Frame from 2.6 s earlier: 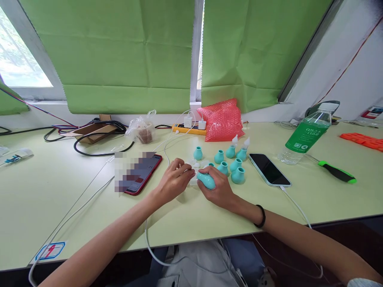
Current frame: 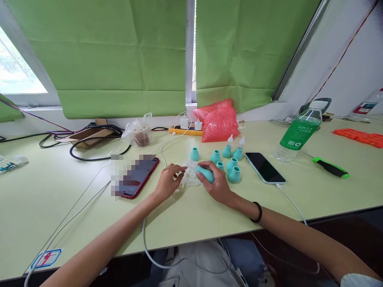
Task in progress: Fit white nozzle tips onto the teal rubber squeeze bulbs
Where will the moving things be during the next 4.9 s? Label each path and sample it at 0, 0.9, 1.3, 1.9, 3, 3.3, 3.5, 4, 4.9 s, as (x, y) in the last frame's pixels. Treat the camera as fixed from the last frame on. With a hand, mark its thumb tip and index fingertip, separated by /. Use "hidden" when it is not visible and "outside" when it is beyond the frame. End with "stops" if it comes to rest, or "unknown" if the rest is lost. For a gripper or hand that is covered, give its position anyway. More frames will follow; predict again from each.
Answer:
teal rubber squeeze bulb: (206, 174) (197, 189) (206, 175) (206, 145) (203, 152) stops
teal rubber squeeze bulb: (238, 154) (238, 154) (238, 154) hidden (237, 150) (241, 140) (202, 196) (206, 196) (206, 191)
white nozzle tip: (193, 168) (185, 186) hidden hidden hidden hidden hidden hidden hidden
white nozzle tip: (242, 143) (242, 143) (242, 143) hidden (244, 141) (269, 134) (196, 178) (195, 175) (195, 172)
left hand: (184, 174)/(189, 171) (192, 174)/(181, 188) (194, 180)/(190, 180) (196, 190)/(199, 171) (183, 169)/(187, 165) (173, 162)/(181, 165) (172, 162)/(178, 167) (197, 184)/(191, 182) (190, 181)/(194, 178)
right hand: (198, 174)/(198, 166) (189, 193)/(191, 194) (200, 178)/(201, 172) (205, 142)/(206, 140) (239, 145)/(244, 146) (257, 142)/(258, 131) (197, 189)/(197, 189) (198, 182)/(201, 193) (201, 174)/(196, 185)

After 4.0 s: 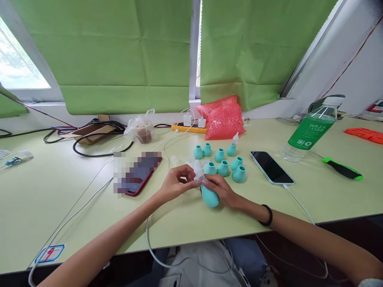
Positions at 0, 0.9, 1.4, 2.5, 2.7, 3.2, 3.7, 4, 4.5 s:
teal rubber squeeze bulb: (209, 195) (210, 190) (212, 189) (214, 189) (213, 188) (214, 186) (212, 193) (211, 202) (208, 207)
white nozzle tip: (199, 173) (199, 170) (199, 171) (198, 175) (198, 173) (200, 170) (196, 177) (194, 182) (194, 193)
left hand: (202, 183)/(194, 180) (194, 179)/(198, 176) (193, 182)/(198, 180) (198, 181)/(199, 179) (195, 179)/(200, 177) (187, 163)/(189, 167) (186, 170)/(192, 168) (182, 165)/(189, 184) (180, 158)/(179, 171)
right hand: (202, 181)/(205, 192) (205, 172)/(200, 184) (203, 173)/(202, 187) (203, 173)/(202, 188) (204, 173)/(203, 188) (206, 171)/(205, 186) (201, 179)/(201, 193) (198, 192)/(203, 204) (195, 207)/(205, 207)

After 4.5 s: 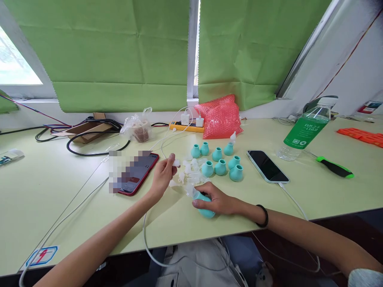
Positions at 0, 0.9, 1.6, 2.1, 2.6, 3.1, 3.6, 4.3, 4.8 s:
teal rubber squeeze bulb: (205, 206) (203, 203) (203, 203) (205, 190) (220, 127) (211, 142) stops
teal rubber squeeze bulb: (229, 149) (229, 149) (229, 149) (229, 149) (229, 149) (229, 149) (229, 149) (205, 178) (198, 209)
white nozzle tip: (192, 192) (191, 189) (181, 175) hidden hidden hidden hidden hidden hidden
white nozzle tip: (233, 138) (233, 138) (233, 138) (233, 138) (233, 138) (233, 138) (233, 138) (214, 166) (187, 192)
left hand: (178, 157)/(176, 171) (200, 182)/(188, 195) (189, 170)/(179, 183) (191, 177)/(193, 166) (200, 190)/(202, 170) (198, 187)/(199, 165) (189, 171)/(192, 158) (178, 172)/(184, 168) (192, 170)/(182, 186)
right hand: (193, 206)/(202, 206) (191, 200)/(191, 200) (194, 203)/(197, 203) (200, 185)/(199, 188) (218, 127)/(218, 124) (210, 141)/(210, 137) (228, 134)/(238, 119) (202, 177)/(202, 171) (186, 206)/(194, 206)

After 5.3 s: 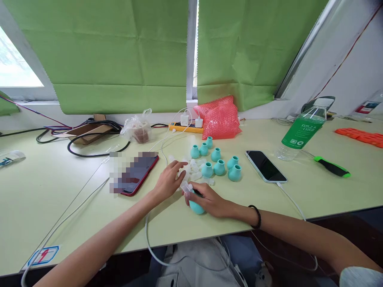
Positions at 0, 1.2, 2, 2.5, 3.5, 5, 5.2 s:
teal rubber squeeze bulb: (196, 204) (199, 190) (201, 190) (200, 190) (205, 185) (198, 207) (196, 200)
white nozzle tip: (187, 188) (195, 172) (195, 172) (194, 173) (201, 168) hidden hidden
left hand: (186, 172)/(190, 167) (191, 176)/(194, 175) (187, 179)/(190, 179) (188, 177)/(189, 181) (183, 163)/(184, 163) (192, 178)/(189, 171) (192, 184)/(195, 167)
right hand: (187, 194)/(189, 203) (191, 184)/(198, 181) (193, 186)/(201, 183) (192, 183)/(200, 181) (200, 175)/(204, 175) (190, 213)/(196, 209) (189, 207)/(189, 201)

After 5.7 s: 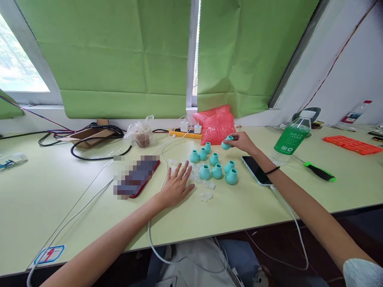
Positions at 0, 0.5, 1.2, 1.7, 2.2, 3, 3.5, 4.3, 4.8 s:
teal rubber squeeze bulb: (227, 143) (222, 154) stops
teal rubber squeeze bulb: (205, 172) (205, 172) (205, 172) (208, 162) (207, 164) (203, 165) stops
white nozzle tip: hidden hidden hidden hidden hidden hidden (191, 192) (198, 180) (197, 180)
left hand: (194, 185)/(193, 167) (193, 183)/(194, 168) (206, 204)/(206, 175) (192, 183)/(195, 177) (193, 179)/(197, 169) (179, 191)/(177, 188) (182, 182)/(183, 179) (190, 176)/(191, 176) (193, 177)/(196, 179)
right hand: (223, 141)/(225, 140) (224, 143)/(223, 136) (204, 170)/(204, 164) (208, 160)/(211, 156) (205, 160)/(209, 157) (206, 181)/(200, 175) (192, 195)/(186, 190) (195, 184)/(194, 179) (194, 183)/(193, 179)

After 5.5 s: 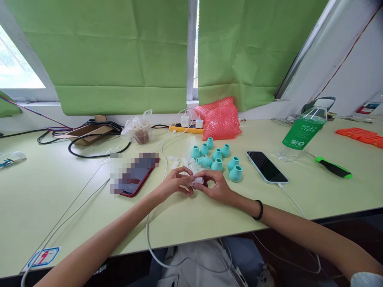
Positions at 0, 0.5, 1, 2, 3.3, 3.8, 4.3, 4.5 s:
teal rubber squeeze bulb: (217, 165) (217, 165) (217, 165) (216, 167) (200, 190) (198, 192) (199, 190) (199, 185)
white nozzle tip: (197, 181) (195, 183) (195, 182) (190, 174) (189, 186) (187, 182) (185, 179) (185, 177)
left hand: (195, 178)/(194, 178) (194, 181)/(194, 190) (194, 175)/(195, 195) (194, 179)/(195, 170) (191, 174)/(189, 186) (192, 176)/(189, 190) (193, 180)/(189, 190) (193, 174)/(193, 180)
right hand: (194, 186)/(193, 179) (194, 188)/(192, 179) (195, 186)/(193, 180) (213, 169)/(214, 160) (194, 193)/(198, 191) (190, 197)/(194, 197) (191, 203)/(192, 199) (190, 194)/(192, 192)

